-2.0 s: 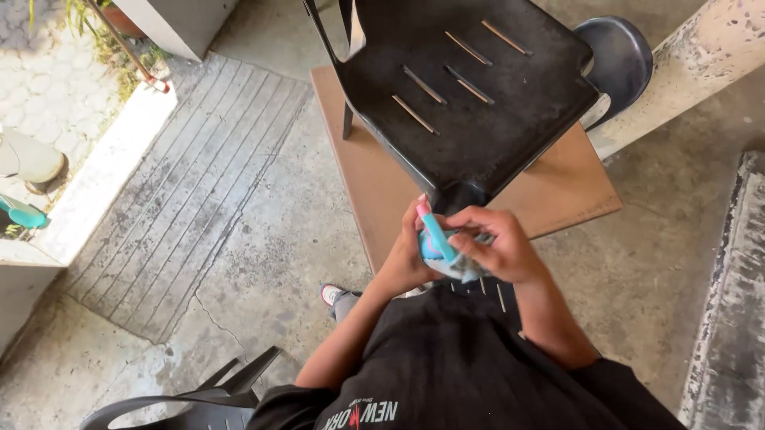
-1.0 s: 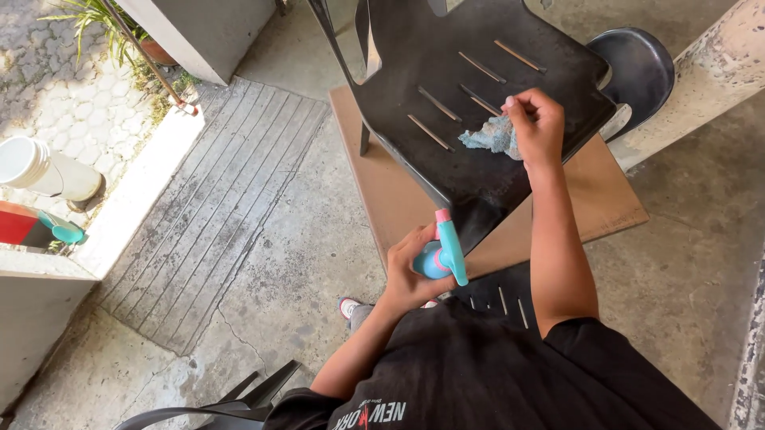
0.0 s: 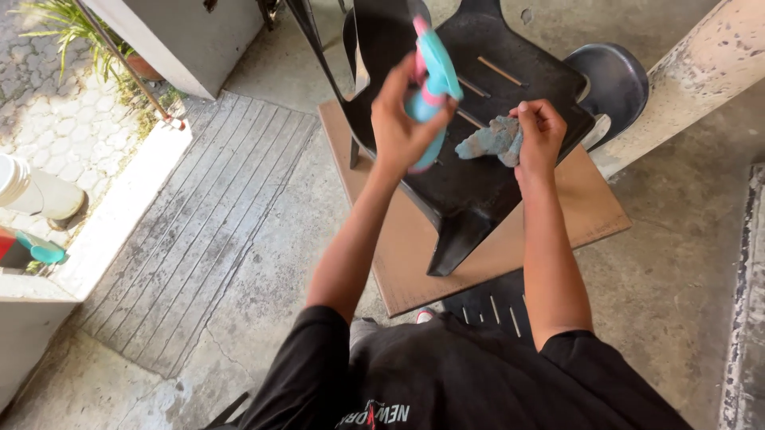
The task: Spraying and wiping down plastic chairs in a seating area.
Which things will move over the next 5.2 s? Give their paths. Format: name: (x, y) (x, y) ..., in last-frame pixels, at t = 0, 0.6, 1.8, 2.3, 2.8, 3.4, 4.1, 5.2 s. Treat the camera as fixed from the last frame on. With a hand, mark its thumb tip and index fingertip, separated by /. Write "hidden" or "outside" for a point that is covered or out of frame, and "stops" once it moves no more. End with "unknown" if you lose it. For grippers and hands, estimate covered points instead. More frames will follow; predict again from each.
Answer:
turquoise spray bottle with pink nozzle: (428, 96) (426, 272) (351, 263) stops
light blue cleaning cloth: (494, 141) (484, 153) (396, 217) (339, 237) (361, 239) (351, 193) (340, 146) hidden
left hand: (449, 105)/(422, 55) (447, 284)/(436, 222) (331, 242)/(322, 223) (319, 184)/(315, 160) (321, 203)/(322, 170) (336, 181)/(315, 156) (334, 169)/(303, 144) (358, 190)/(316, 153)
right hand: (523, 107)/(516, 115) (509, 118)/(505, 128) (386, 226)/(375, 198) (337, 242)/(330, 210) (358, 245)/(349, 218) (332, 207)/(307, 193) (342, 171)/(328, 146) (323, 173)/(302, 161)

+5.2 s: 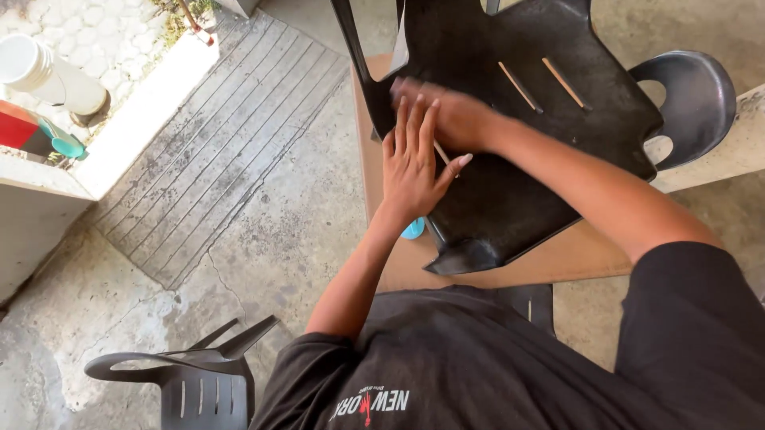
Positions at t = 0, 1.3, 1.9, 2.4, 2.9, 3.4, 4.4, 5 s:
light blue cleaning cloth: hidden (546, 139) (659, 158) (611, 194) (570, 90) (534, 84) (532, 150) (544, 134)
black plastic chair with slotted seat: (502, 113) (502, 113) (528, 135) (501, 139) (500, 119) stops
left hand: (470, 159)/(435, 103) (439, 146)/(410, 113) (422, 171)/(411, 128) (384, 122)/(376, 92) (513, 189)/(520, 153) (528, 182)/(533, 153) (510, 166)/(505, 134) (503, 172)/(509, 143)
right hand: (421, 121)/(401, 101) (553, 167)/(534, 141) (644, 177)/(651, 150) (576, 226)/(586, 196) (559, 121)/(557, 90) (521, 123)/(509, 93) (514, 188)/(512, 156) (538, 167)/(533, 140)

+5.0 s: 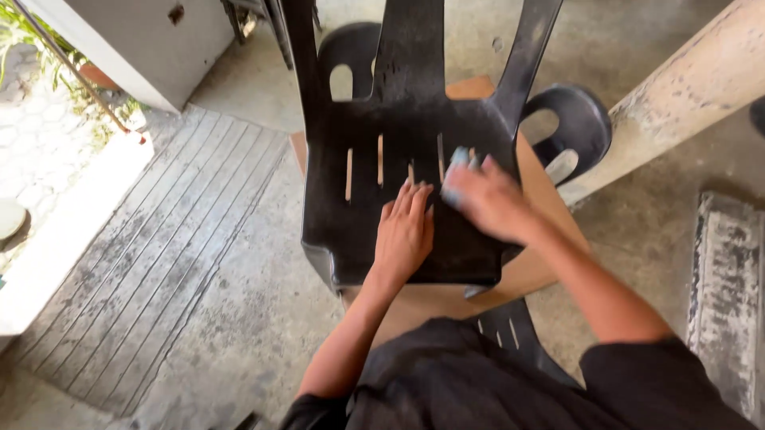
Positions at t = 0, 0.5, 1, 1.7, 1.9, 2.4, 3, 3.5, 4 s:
light blue cleaning cloth: (458, 173) (471, 157) (457, 173) (429, 198) (414, 216) (408, 248) (380, 265) (462, 197) (463, 199)
black plastic chair with slotted seat: (411, 172) (407, 186) (399, 183) (378, 180) (366, 191) (382, 202) (335, 219) (353, 190) (353, 190)
left hand: (431, 210)/(429, 186) (362, 300)/(361, 277) (357, 264)/(327, 241) (360, 274)/(361, 258) (310, 279)/(335, 267) (308, 251)/(342, 244) (314, 288)/(308, 306) (394, 263)/(386, 223) (363, 273)/(358, 239)
right hand: (461, 200)/(450, 180) (466, 181)/(457, 161) (452, 195)/(440, 179) (416, 218)/(411, 199) (402, 245)/(393, 222) (398, 268)/(391, 248) (373, 277)/(373, 262) (459, 218)/(452, 196) (453, 220)/(458, 211)

